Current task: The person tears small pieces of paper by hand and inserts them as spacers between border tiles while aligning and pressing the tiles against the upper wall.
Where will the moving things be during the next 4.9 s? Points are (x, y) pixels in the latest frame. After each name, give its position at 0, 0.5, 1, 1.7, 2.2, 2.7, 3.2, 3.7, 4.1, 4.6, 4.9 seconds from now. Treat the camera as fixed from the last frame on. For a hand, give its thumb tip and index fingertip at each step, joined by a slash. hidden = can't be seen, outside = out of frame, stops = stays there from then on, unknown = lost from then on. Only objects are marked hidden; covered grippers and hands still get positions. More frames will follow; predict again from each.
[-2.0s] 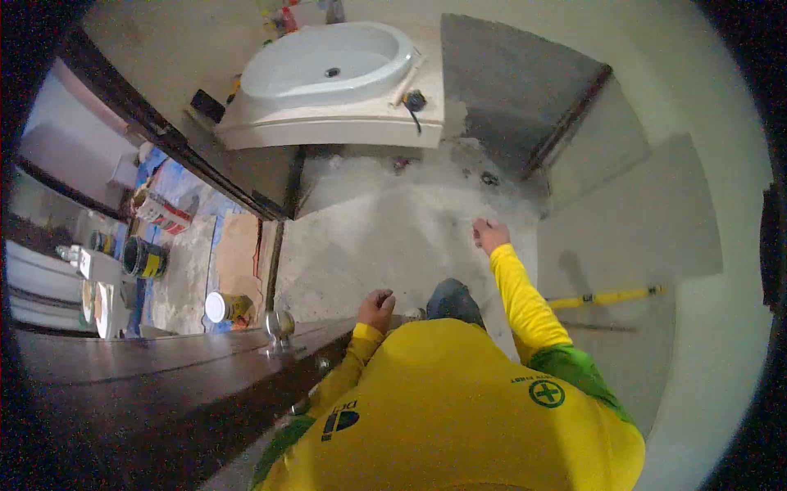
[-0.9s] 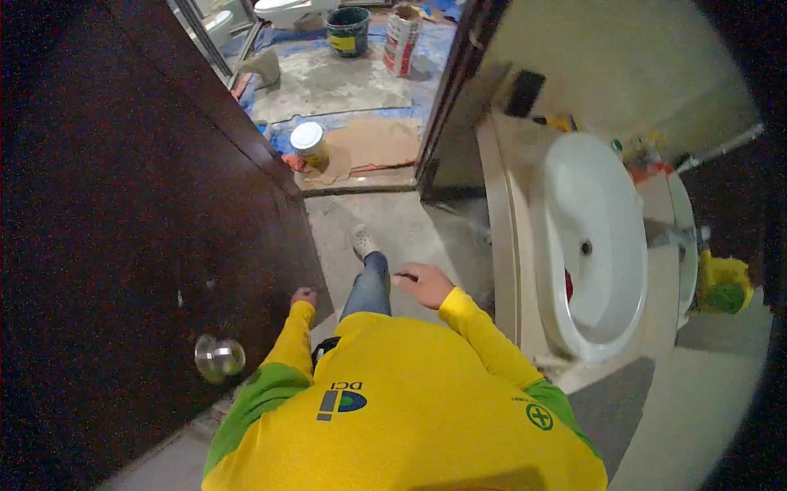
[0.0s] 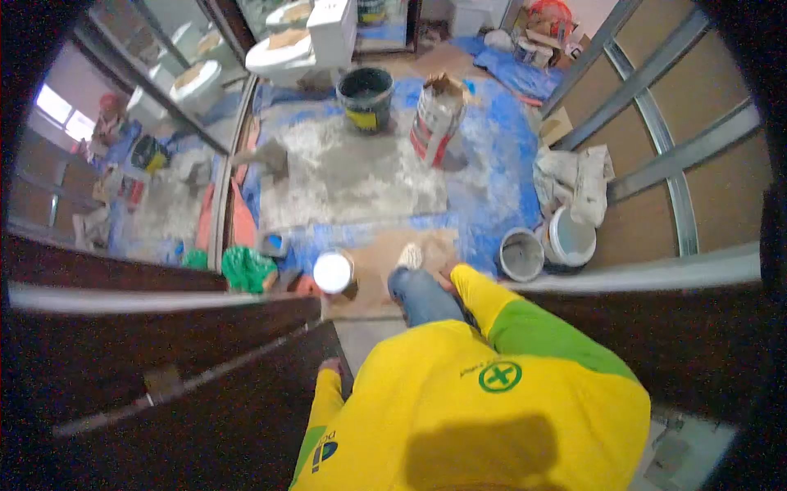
open paper cement bag: (437, 119) (437, 119) (437, 119) (442, 122) (440, 121) (444, 121) (443, 103) (442, 79) (439, 50) hidden hidden
torn brown and white paper scrap: hidden hidden hidden hidden hidden hidden (419, 78) (412, 46) (447, 69) (394, 128) (358, 209)
left hand: (341, 366)/(340, 368) (356, 190)/(354, 193) (430, 78)/(423, 81) (440, 73)/(438, 75) (437, 80)/(437, 81) (433, 91)/(434, 91) (424, 77)/(423, 83) (400, 44)/(400, 47) (437, 68)/(437, 73) (386, 127)/(389, 131) (365, 216)/(364, 223)
right hand: (437, 271)/(445, 269) (487, 174)/(488, 187) (490, 199)/(495, 204) (451, 67)/(453, 71) (445, 74)/(448, 77) (444, 78)/(444, 81) (442, 74)/(445, 78) (439, 57)/(441, 58) (453, 64)/(444, 65) (398, 118)/(395, 125) (359, 202)/(348, 214)

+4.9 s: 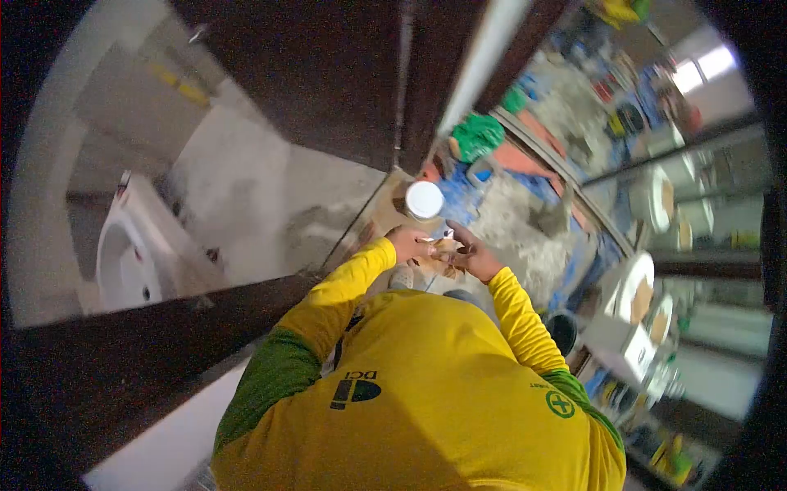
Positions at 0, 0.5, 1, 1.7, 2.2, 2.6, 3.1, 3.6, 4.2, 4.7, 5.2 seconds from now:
torn brown and white paper scrap: (443, 248) (335, 162) (259, 112) (163, 113) (124, 105) (132, 62) (192, 8) outside outside outside outside
thin dark pen: hidden hidden (261, 92) (161, 99) (123, 94) (133, 55) hidden hidden hidden hidden hidden
left hand: (433, 249)/(431, 245) (321, 163)/(323, 163) (254, 110)/(254, 116) (156, 110)/(163, 108) (118, 105)/(122, 105) (127, 61)/(132, 58) (192, 5)/(196, 5) outside outside outside outside
right hand: (447, 253)/(444, 236) (338, 153)/(340, 151) (253, 100)/(253, 102) (156, 104)/(163, 106) (118, 98)/(122, 100) (130, 57)/(132, 56) (190, 7)/outside outside outside outside outside

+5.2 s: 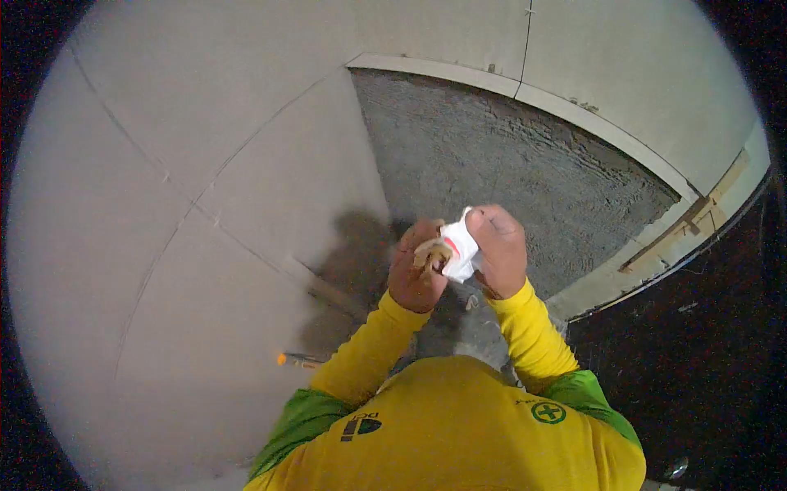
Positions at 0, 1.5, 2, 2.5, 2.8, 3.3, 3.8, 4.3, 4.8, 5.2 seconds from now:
torn brown and white paper scrap: (448, 250) (484, 279) (495, 297) hidden hidden hidden hidden hidden hidden hidden
small white and red paper piece: hidden (508, 303) (507, 303) (507, 303) (522, 309) (507, 279) (508, 290) (498, 279) (424, 213) (392, 192)
thin dark pen: hidden hidden hidden (523, 308) (537, 307) (527, 283) (518, 286) (511, 286) hidden hidden
left hand: (456, 270)/(444, 248) (478, 295)/(482, 278) (484, 307)/(485, 299) (505, 308)/(500, 310) (517, 314)/(514, 308) (506, 283)/(502, 275) (505, 293)/(508, 291) (492, 279)/(488, 273) (420, 210)/(422, 202) (384, 185)/(387, 180)
right hand: (472, 217)/(462, 223) (515, 290)/(513, 282) (517, 307)/(518, 290) (514, 312)/(512, 300) (527, 307)/(526, 303) (515, 285)/(511, 273) (508, 292)/(504, 285) (503, 284)/(507, 282) (427, 219)/(428, 209) (395, 195)/(397, 188)

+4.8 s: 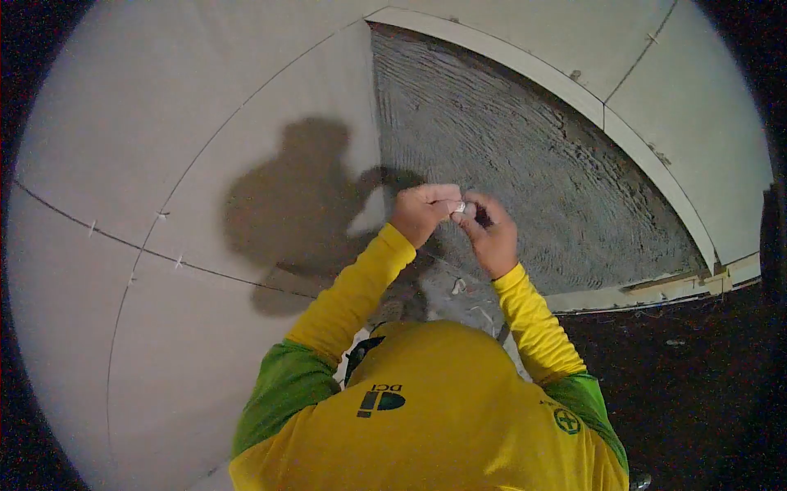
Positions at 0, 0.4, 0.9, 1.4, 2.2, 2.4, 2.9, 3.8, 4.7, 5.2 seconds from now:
small white and red paper piece: (459, 207) (416, 170) (394, 99) (372, 40) (366, 33) (365, 34) (368, 35) (364, 33) (372, 32) (372, 39)
left hand: (455, 204)/(455, 191) (409, 161)/(411, 154) (384, 97)/(387, 89) outside (370, 28)/(369, 19) (369, 27)/(367, 19) (370, 28)/(369, 21) (365, 21)/(368, 12) (366, 28)/(373, 9) (363, 41)/(365, 24)
right hand: (461, 217)/(464, 203) (425, 178)/(426, 168) (397, 106)/(401, 108) (371, 48)/(369, 49) (364, 36)/(363, 38) (363, 38)/(365, 39) (368, 33)/(364, 42) (371, 32)/(368, 45) (366, 31)/(366, 47) (369, 40)/(370, 55)

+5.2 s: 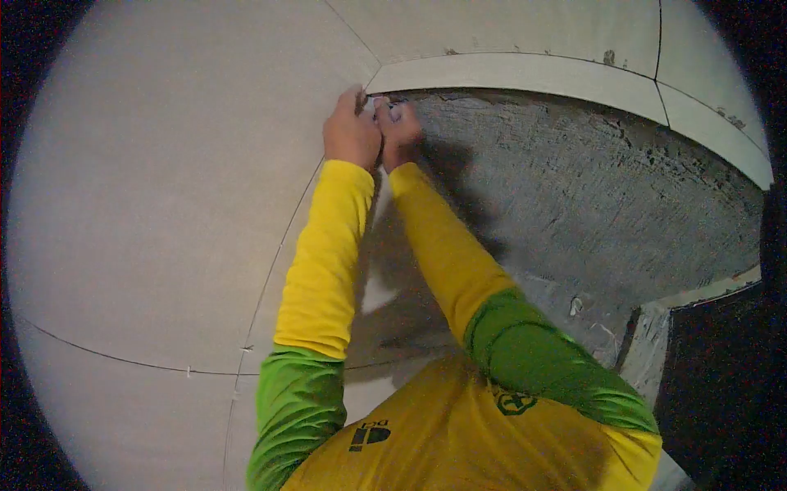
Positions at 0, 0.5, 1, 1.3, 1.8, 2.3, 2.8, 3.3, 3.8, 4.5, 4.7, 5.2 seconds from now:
small white and red paper piece: (378, 101) (386, 99) (369, 105) (369, 102) (368, 102) (367, 102) (366, 102) (360, 105) stops
left hand: (366, 111)/(359, 90) (398, 135)/(392, 103) (392, 133)/(374, 105) (395, 129)/(380, 101) (394, 118)/(388, 85) (387, 119)/(381, 89) (373, 106)/(384, 113) (376, 85)/(390, 97) (375, 85)/(388, 96) (373, 88)/(388, 98) (430, 134)/(437, 139) (516, 213)/(519, 215)
right hand: (376, 102)/(388, 116) (490, 181)/(497, 193) (594, 187)/(599, 193) (599, 181)/(601, 190) (603, 180)/(604, 190) (600, 182)/(603, 194) (600, 185)/(603, 194) (600, 182)/(603, 194) (599, 181)/(602, 192) (599, 181)/(601, 189) (598, 177)/(602, 190) (607, 214)/(607, 217)

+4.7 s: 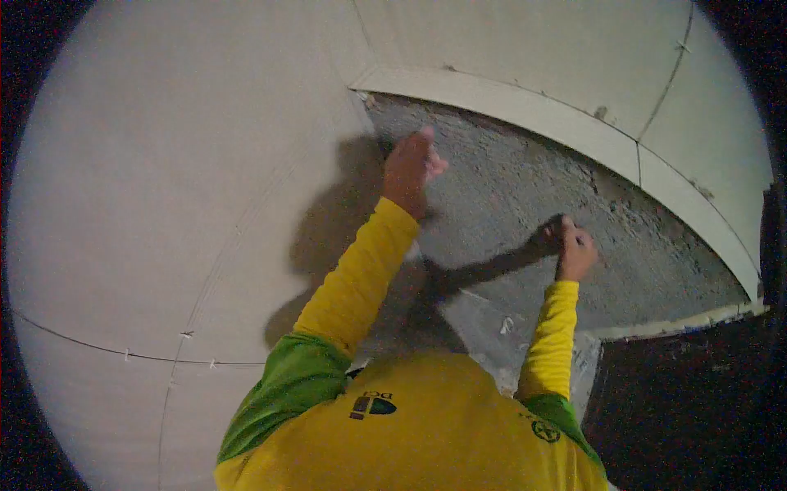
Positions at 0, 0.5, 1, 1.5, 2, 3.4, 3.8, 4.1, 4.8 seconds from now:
left hand: (430, 148)/(432, 153) (486, 238)/(485, 241) (599, 214)/(593, 210) (642, 204)/(635, 195) (645, 202)/(640, 190) (638, 186)/(640, 193) (637, 183)/(641, 193) stops
right hand: (564, 221)/(564, 233) (565, 255)/(563, 257) (544, 362)/(543, 367) (556, 411)/(550, 416) (560, 416)/(556, 419) (554, 423)/(551, 425) stops

